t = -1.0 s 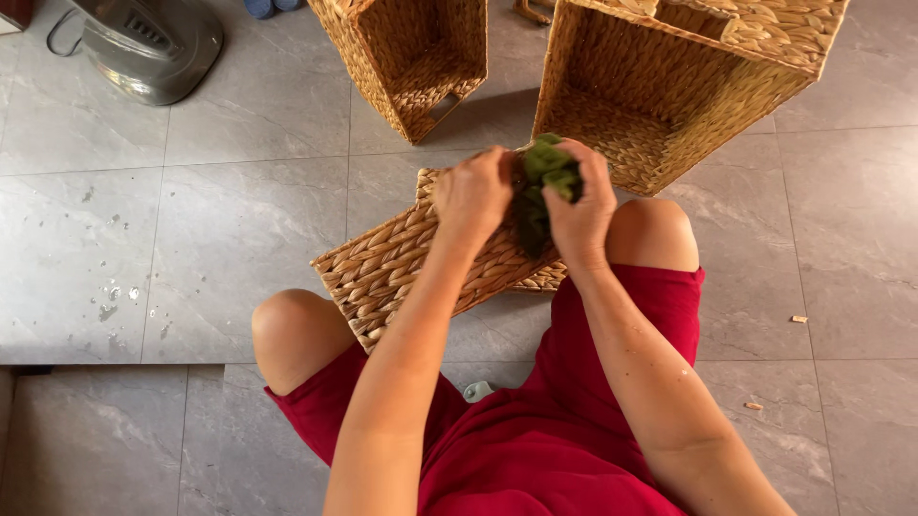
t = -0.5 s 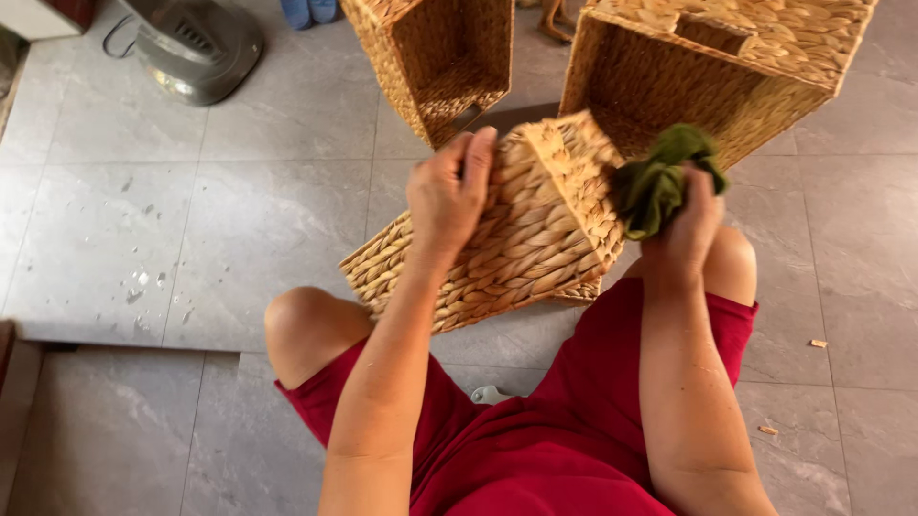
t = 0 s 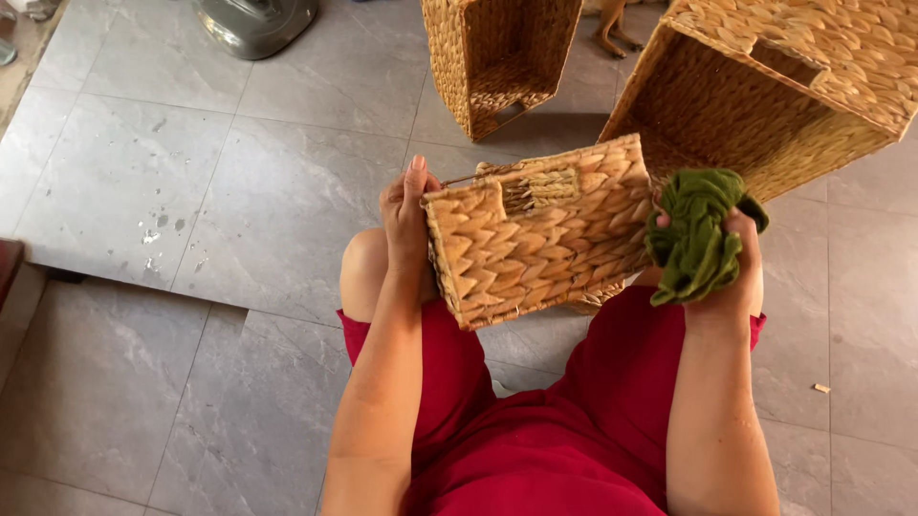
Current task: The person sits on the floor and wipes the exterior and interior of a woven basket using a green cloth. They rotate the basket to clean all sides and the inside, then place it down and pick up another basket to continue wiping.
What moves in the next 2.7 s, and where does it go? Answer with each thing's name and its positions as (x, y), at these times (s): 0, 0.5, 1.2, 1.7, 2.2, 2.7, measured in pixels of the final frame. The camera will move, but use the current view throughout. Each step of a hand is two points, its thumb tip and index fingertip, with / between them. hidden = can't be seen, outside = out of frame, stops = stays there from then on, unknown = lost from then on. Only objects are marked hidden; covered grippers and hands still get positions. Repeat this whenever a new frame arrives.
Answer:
small woven basket: (538, 232) (540, 257) (547, 254) (560, 239) (547, 248) (554, 248)
green cloth: (700, 232) (630, 270) (642, 246) (474, 278) (588, 268) (555, 261)
left hand: (415, 164)/(434, 201) (428, 193)/(433, 225) (440, 193)/(442, 227) (435, 191)/(442, 224) stops
right hand: (739, 210)/(700, 183) (638, 289)/(656, 224) (625, 248)/(650, 197) (459, 318)/(438, 277) (537, 293)/(551, 245) (542, 279)/(545, 237)

